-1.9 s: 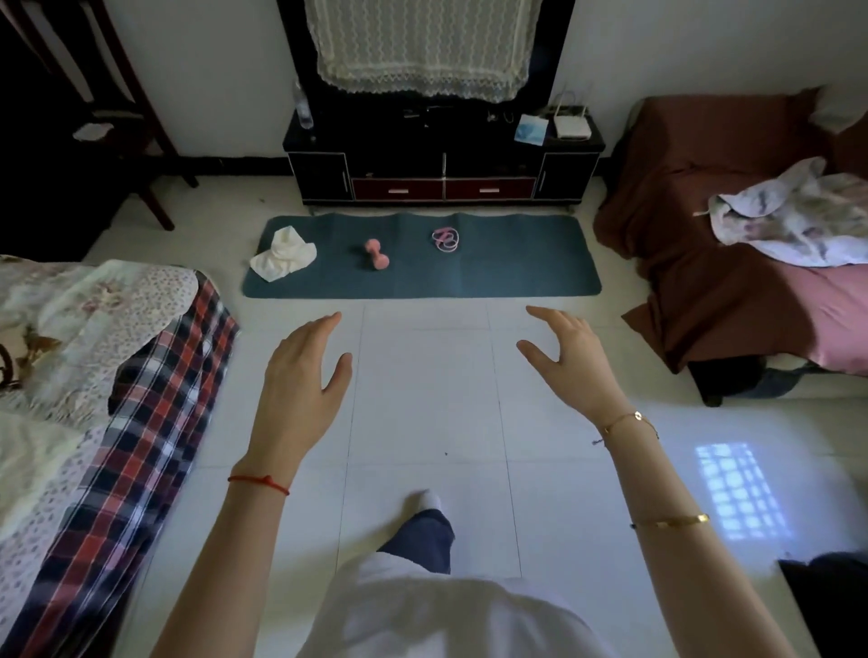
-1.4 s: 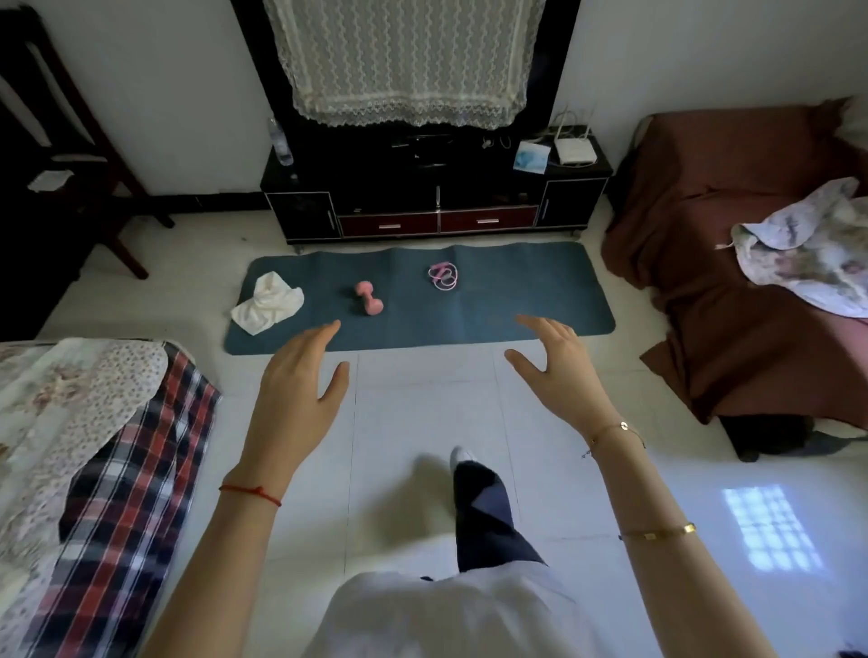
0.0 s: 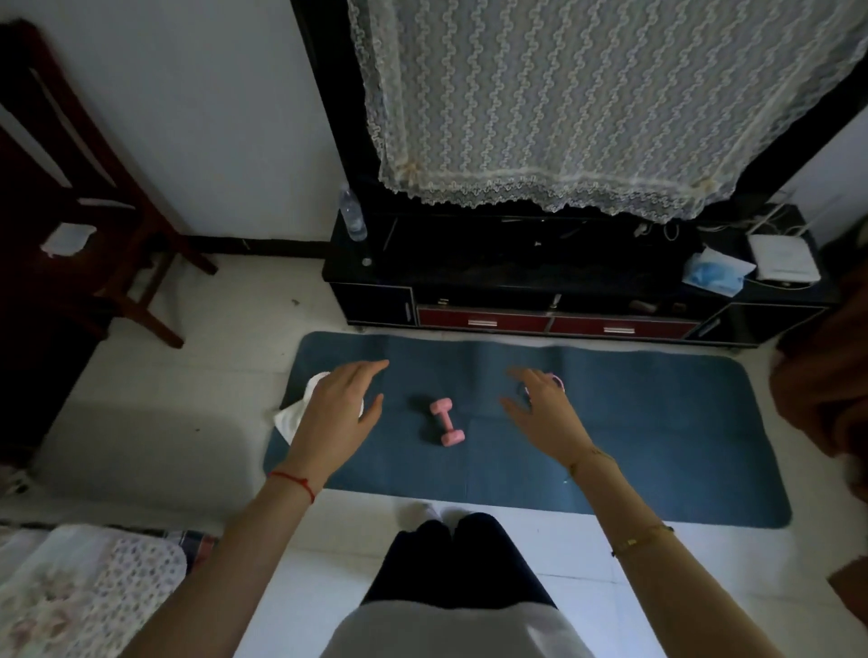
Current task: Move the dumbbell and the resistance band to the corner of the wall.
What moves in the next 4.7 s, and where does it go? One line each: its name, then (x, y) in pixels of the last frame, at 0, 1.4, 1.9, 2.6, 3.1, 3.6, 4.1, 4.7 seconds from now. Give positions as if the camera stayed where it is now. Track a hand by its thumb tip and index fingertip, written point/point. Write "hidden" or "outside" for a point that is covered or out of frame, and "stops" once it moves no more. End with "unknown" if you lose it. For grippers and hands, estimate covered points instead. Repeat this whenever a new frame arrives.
pink dumbbell: (446, 422) (444, 428) (436, 417) (394, 384) (318, 421) (95, 395) outside outside
left hand: (379, 397)/(382, 366) (438, 413)/(439, 416) (418, 434)/(424, 421) (381, 399)/(377, 400) (309, 432)/(306, 432) (115, 407)/(126, 402) outside outside
right hand: (502, 401)/(508, 374) (441, 429)/(446, 427) (440, 421)/(440, 421) (414, 387)/(411, 385) (350, 414)/(346, 410) (154, 392)/(159, 388) outside/(2, 336) (9, 182)/(17, 186)

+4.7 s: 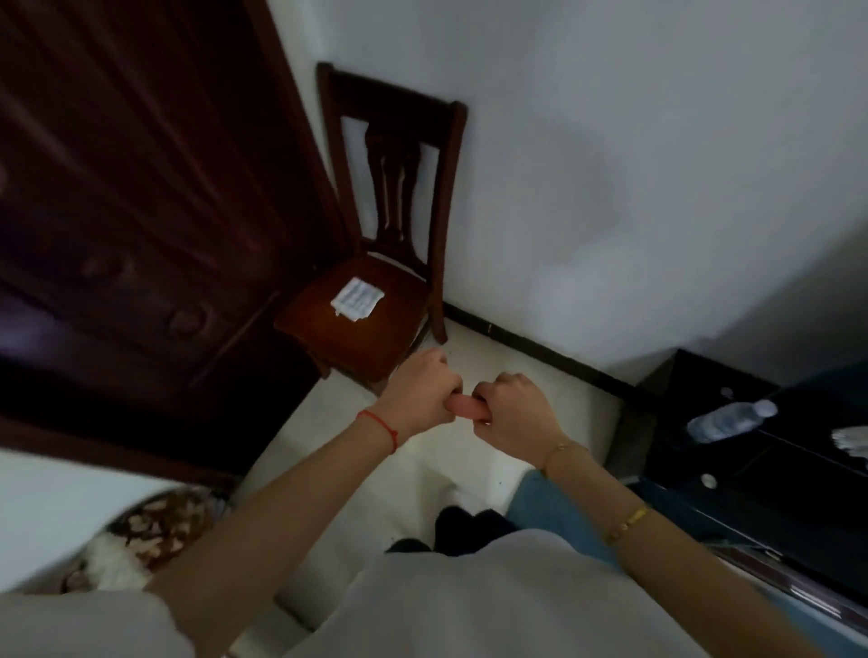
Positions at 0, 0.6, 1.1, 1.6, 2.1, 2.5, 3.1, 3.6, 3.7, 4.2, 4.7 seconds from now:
pink dumbbell: (465, 406) (555, 283) (587, 310) (576, 366) (562, 391) (558, 396) stops
left hand: (457, 404)/(457, 399) (550, 286)/(557, 281) (581, 308)/(587, 308) (567, 361)/(571, 360) (553, 382)/(556, 380) (554, 385)/(556, 388) (547, 372)/(571, 370) (577, 310)/(597, 299) (583, 294)/(604, 282) (607, 241)/(636, 229) (620, 303)/(664, 304)
right hand: (482, 412)/(479, 409) (565, 295)/(564, 299) (592, 316)/(592, 318) (578, 371)/(578, 372) (560, 395)/(564, 397) (555, 400)/(559, 400) (564, 387)/(576, 395) (609, 357)/(634, 361) (625, 348)/(653, 348) (641, 321)/(683, 321) (605, 404)/(651, 428)

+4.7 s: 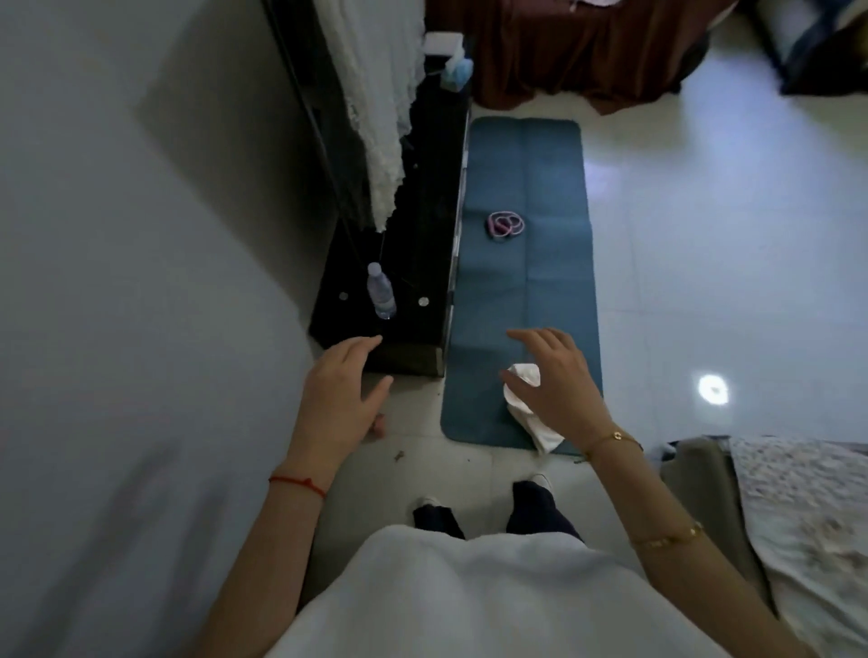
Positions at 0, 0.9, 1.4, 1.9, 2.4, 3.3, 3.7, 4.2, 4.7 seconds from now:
left hand: (386, 377)/(377, 337) (718, 282)/(713, 246) (753, 160)/(746, 136) (764, 46)/(756, 28) (754, 1)/outside (667, 15)/(648, 17) (599, 89)/(586, 92) (525, 203)/(519, 209) (508, 224)/(516, 237)
right hand: (503, 371)/(510, 331) (839, 311)/(851, 281) (859, 167)/(866, 145) (842, 46)/(841, 28) outside outside (588, 61)/(572, 62) (521, 182)/(511, 181) (500, 213)/(496, 210)

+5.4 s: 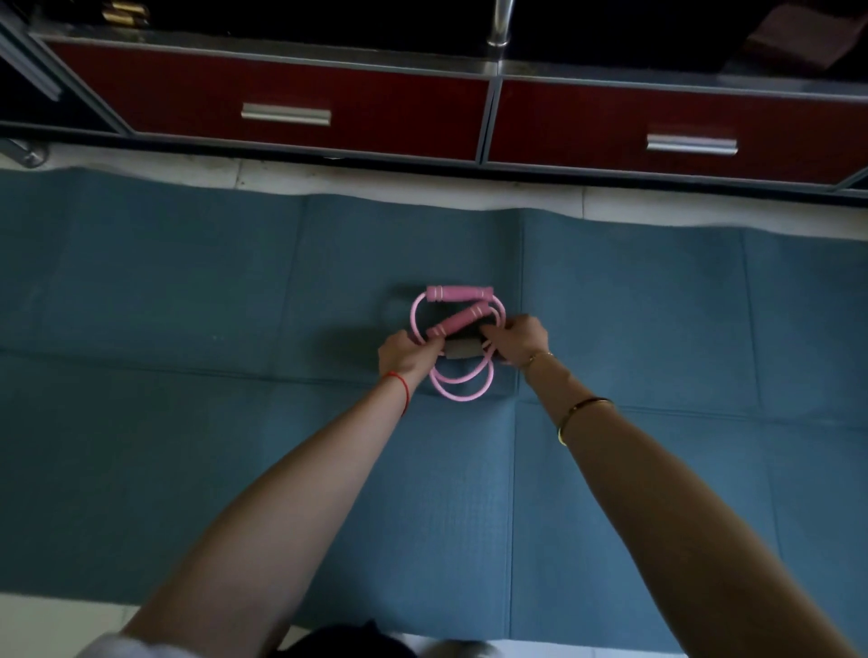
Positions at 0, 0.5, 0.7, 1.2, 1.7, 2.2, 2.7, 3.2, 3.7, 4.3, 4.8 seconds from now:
pink resistance band: (458, 341) (444, 348) (437, 364) hidden hidden hidden hidden hidden hidden hidden hidden
left hand: (437, 331)/(435, 354) (406, 361)/(398, 342) (368, 380)/(342, 326) unknown
right hand: (483, 330)/(490, 341) (497, 349)/(498, 346) (514, 373)/(519, 363) unknown

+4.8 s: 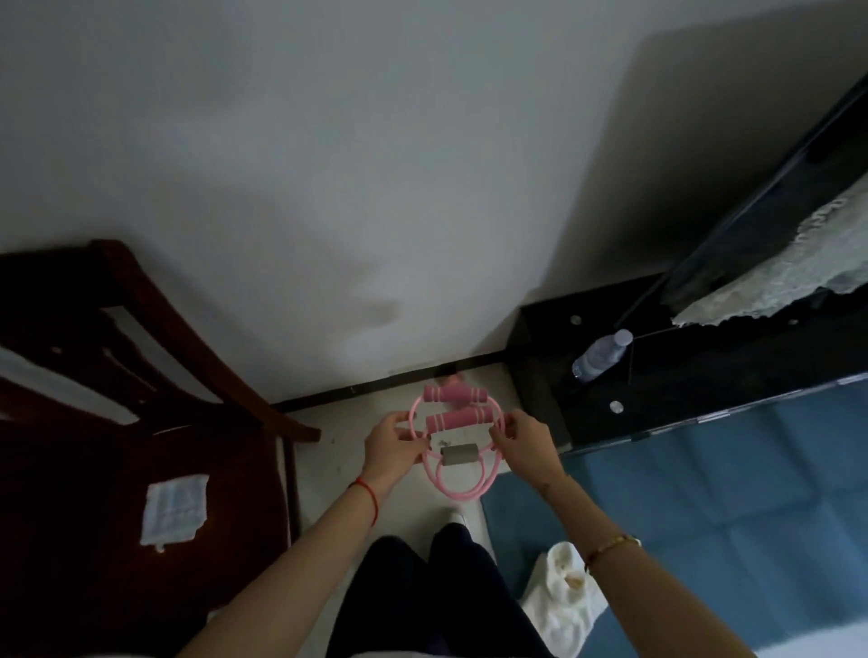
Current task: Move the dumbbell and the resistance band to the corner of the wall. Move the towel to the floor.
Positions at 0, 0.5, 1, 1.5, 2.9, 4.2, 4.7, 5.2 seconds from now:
left hand: (429, 445)/(417, 421) (446, 425)/(442, 417) (452, 445)/(449, 443) (441, 438)/(440, 434) (487, 389)/(500, 361) outside outside outside
right hand: (494, 430)/(500, 438) (486, 418)/(490, 422) (481, 439)/(485, 442) (479, 437)/(484, 438) (637, 487)/(678, 453) outside outside outside

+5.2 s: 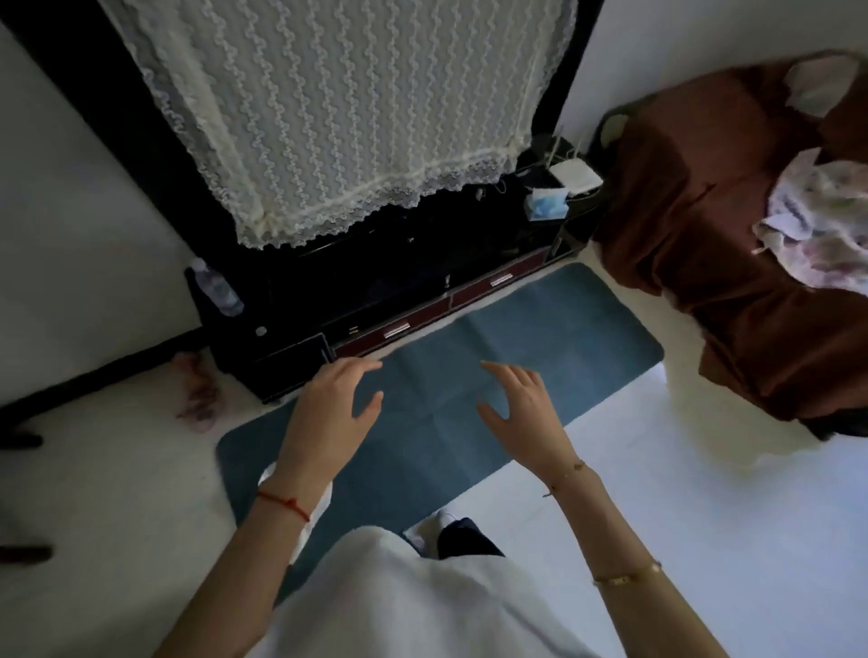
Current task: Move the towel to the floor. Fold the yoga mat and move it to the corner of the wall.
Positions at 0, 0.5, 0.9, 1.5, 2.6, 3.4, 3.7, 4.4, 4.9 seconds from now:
white towel: (301, 509) (301, 509) (301, 509) (301, 509) (196, 621) (227, 652) stops
teal yoga mat: (454, 393) (454, 393) (454, 393) (454, 393) (454, 393) (454, 393) (454, 393) (427, 417) (422, 417)
left hand: (379, 392)/(379, 364) (299, 423)/(284, 401) (282, 466)/(272, 449) (313, 519)/(284, 496) (221, 618)/(205, 623) (344, 523)/(335, 503) (385, 528)/(378, 502) (400, 532)/(391, 507) (373, 493)/(375, 489)
right hand: (477, 399)/(482, 360) (394, 383)/(387, 356) (342, 410)/(333, 392) (308, 475)/(289, 461) (239, 579)/(221, 575) (347, 499)/(335, 490) (392, 497)/(384, 482) (414, 526)/(400, 498) (393, 474)/(394, 472)

